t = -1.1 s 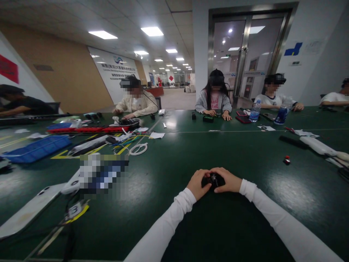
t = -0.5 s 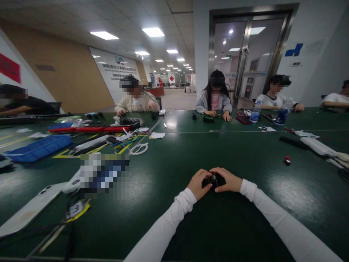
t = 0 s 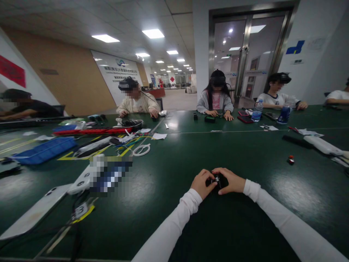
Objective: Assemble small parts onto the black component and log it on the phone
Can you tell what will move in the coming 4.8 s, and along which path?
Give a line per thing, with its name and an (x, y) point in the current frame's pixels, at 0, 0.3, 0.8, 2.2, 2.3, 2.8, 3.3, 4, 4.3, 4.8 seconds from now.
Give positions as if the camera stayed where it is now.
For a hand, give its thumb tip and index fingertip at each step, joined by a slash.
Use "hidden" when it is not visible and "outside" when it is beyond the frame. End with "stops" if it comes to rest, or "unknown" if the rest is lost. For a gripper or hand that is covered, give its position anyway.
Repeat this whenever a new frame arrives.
black component: (219, 182) (219, 182) (218, 183) (219, 182) (219, 182) (152, 171) (132, 176) stops
small silver metal part: (217, 179) (217, 179) (214, 175) (216, 180) (215, 179) (150, 166) hidden hidden hidden hidden
left hand: (216, 184)/(215, 179) (216, 184)/(216, 178) (214, 179)/(214, 174) (214, 185)/(216, 180) (212, 183)/(214, 179) (152, 166)/(149, 166) (124, 173)/(121, 175) (129, 173)/(125, 175) (130, 173)/(125, 175) (132, 173)/(127, 174)

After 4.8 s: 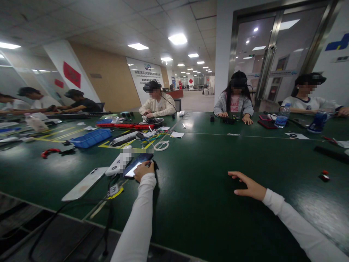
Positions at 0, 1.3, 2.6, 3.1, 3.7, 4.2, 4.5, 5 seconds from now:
black component: (155, 165) (157, 165) (157, 165) (158, 165) (158, 164) (190, 171) (226, 179) (234, 180)
left hand: (153, 163)/(149, 163) (154, 162)/(152, 162) (153, 162)/(152, 162) (155, 162)/(153, 162) (155, 163)/(154, 161) (191, 170)/(194, 165) (221, 182)/(224, 174) (228, 180)/(230, 174)

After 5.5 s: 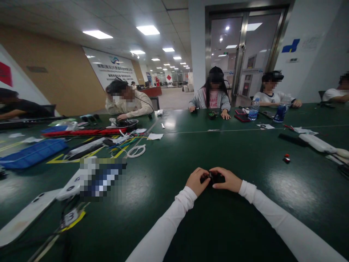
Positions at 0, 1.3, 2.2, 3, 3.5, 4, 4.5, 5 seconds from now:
black component: (216, 178) (213, 179) (166, 166) (126, 179) stops
small silver metal part: (210, 175) (179, 157) hidden hidden hidden hidden hidden hidden
left hand: (209, 180)/(210, 176) (180, 161)/(178, 159) (164, 166)/(163, 163) (119, 178)/(114, 179) (122, 178)/(117, 179) stops

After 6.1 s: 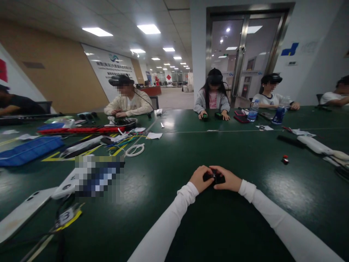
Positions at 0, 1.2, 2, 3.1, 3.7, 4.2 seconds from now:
black component: (215, 178) (216, 178) (215, 178) (211, 181) (211, 181) (179, 168)
small silver metal part: (214, 175) (212, 176) (211, 174) (194, 160) (207, 168) (177, 162)
left hand: (213, 180)/(213, 175) (212, 179)/(212, 176) (210, 177)/(210, 173) (195, 164)/(193, 161) (207, 171)/(207, 168) (177, 165)/(176, 162)
right hand: (215, 188)/(210, 167) (216, 189)/(210, 167) (216, 190)/(210, 168) (224, 176)/(217, 162) (226, 163)/(224, 160) (227, 167)/(223, 162)

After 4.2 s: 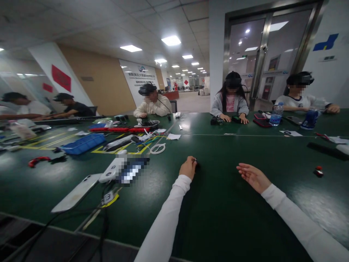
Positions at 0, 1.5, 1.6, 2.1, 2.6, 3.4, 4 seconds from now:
black component: (197, 165) (153, 168) (153, 168) (153, 168) (153, 167) (195, 170) (230, 181)
small silver metal part: (195, 159) hidden hidden hidden hidden (198, 167) (225, 177)
left hand: (195, 163)/(194, 160) (149, 165)/(146, 166) (149, 165)/(146, 166) (150, 165)/(148, 165) (151, 165)/(149, 164) (196, 171)/(196, 166) (224, 182)/(222, 180)
right hand: (245, 169)/(242, 164) (244, 171)/(241, 166) (244, 171)/(241, 166) (245, 171)/(240, 166) (244, 171)/(240, 166) (237, 175)/(234, 168) (230, 192)/(226, 171)

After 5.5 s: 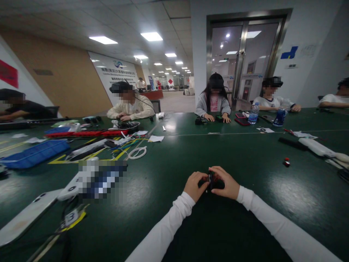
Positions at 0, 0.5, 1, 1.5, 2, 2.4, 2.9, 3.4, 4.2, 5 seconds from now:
black component: (215, 183) (215, 183) (214, 183) (213, 183) (211, 183) (209, 183) (196, 179) (138, 176) (129, 178) (129, 177)
small silver metal part: (210, 178) (209, 178) (208, 176) (202, 171) (195, 166) (190, 164) (200, 175) (135, 170) hidden hidden
left hand: (208, 183)/(210, 179) (207, 183)/(209, 179) (206, 181)/(207, 177) (201, 175)/(202, 171) (196, 171)/(195, 167) (192, 169)/(191, 165) (198, 178)/(199, 175) (137, 173)/(134, 172) (124, 177)/(120, 180) (124, 176)/(117, 179)
right hand: (214, 192)/(210, 169) (214, 192)/(210, 169) (214, 191)/(210, 169) (215, 190)/(210, 169) (215, 189)/(210, 170) (216, 182)/(213, 166) (219, 177)/(217, 164) (219, 180)/(216, 168) stops

